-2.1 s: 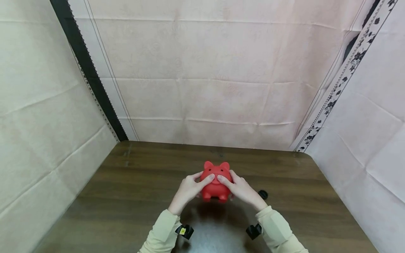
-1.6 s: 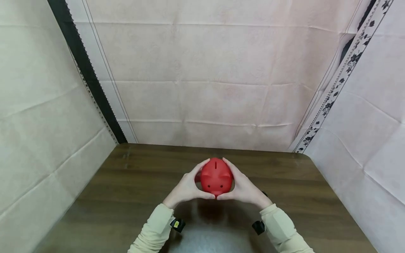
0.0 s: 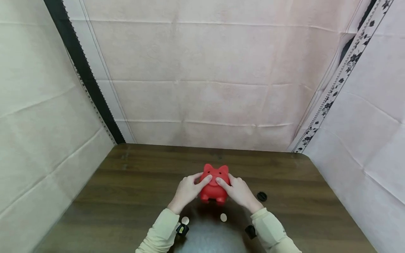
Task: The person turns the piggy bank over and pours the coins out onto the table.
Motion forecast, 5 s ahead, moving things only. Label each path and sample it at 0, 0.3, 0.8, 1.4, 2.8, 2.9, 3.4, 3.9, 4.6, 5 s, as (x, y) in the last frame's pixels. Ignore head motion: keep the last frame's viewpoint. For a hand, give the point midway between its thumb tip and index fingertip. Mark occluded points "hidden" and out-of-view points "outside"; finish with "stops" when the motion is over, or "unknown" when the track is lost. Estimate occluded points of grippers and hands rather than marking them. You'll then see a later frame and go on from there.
red piggy bank: (215, 183) (215, 182) (214, 173) (213, 170) (214, 172) (214, 170) (211, 173) (210, 179) (212, 170) (211, 173)
right hand: (217, 181) (218, 179) (216, 175) (218, 176) (217, 174) (217, 173) (216, 178) (214, 172) (215, 172) (216, 180)

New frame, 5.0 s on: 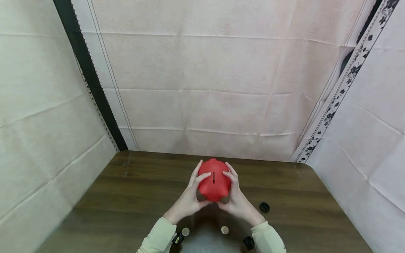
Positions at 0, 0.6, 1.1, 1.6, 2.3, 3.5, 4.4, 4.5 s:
red piggy bank: (214, 180) (216, 182) (215, 193) (216, 181) (214, 181) (216, 176) (213, 183) (213, 185)

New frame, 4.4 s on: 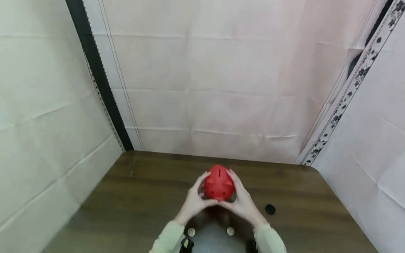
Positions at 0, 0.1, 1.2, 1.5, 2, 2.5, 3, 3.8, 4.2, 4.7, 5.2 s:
red piggy bank: (219, 183) (219, 186) (221, 183) (220, 181) (219, 185) (217, 197) (218, 183) (220, 186) (221, 196) (220, 186) (220, 183)

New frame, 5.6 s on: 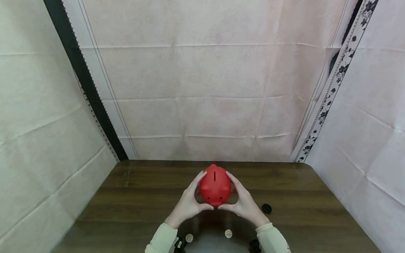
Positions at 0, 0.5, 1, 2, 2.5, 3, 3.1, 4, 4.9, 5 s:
red piggy bank: (215, 186) (216, 199) (215, 191) (216, 198) (215, 189) (212, 186) (213, 183) (212, 182) (213, 189) (213, 193)
left hand: (209, 190) (209, 192) (211, 193) (209, 188) (208, 188) (208, 191) (209, 188) (205, 179) (208, 187) (207, 189)
right hand: (220, 190) (221, 194) (218, 192) (220, 194) (220, 188) (219, 191) (218, 188) (218, 181) (217, 186) (217, 188)

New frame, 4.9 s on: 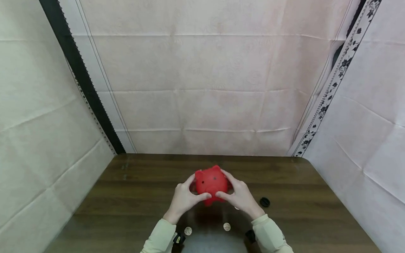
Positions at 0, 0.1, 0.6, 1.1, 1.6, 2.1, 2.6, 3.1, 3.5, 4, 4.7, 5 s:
red piggy bank: (211, 185) (211, 189) (211, 181) (212, 178) (213, 171) (214, 177) (213, 188) (213, 182) (211, 175) (212, 176) (211, 182) (211, 192)
right hand: (215, 182) (216, 184) (216, 184) (217, 181) (221, 176) (221, 181) (219, 184) (218, 179) (217, 181) (218, 184) (216, 182) (217, 188)

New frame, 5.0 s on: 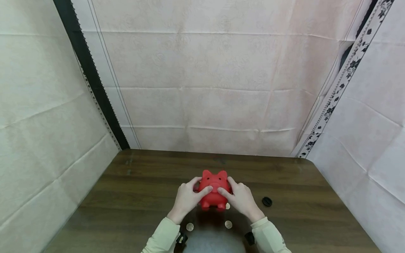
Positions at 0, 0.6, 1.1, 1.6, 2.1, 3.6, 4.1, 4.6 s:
red piggy bank: (214, 190) (214, 187) (214, 173) (214, 174) (215, 188) (218, 177) (217, 183) (218, 182)

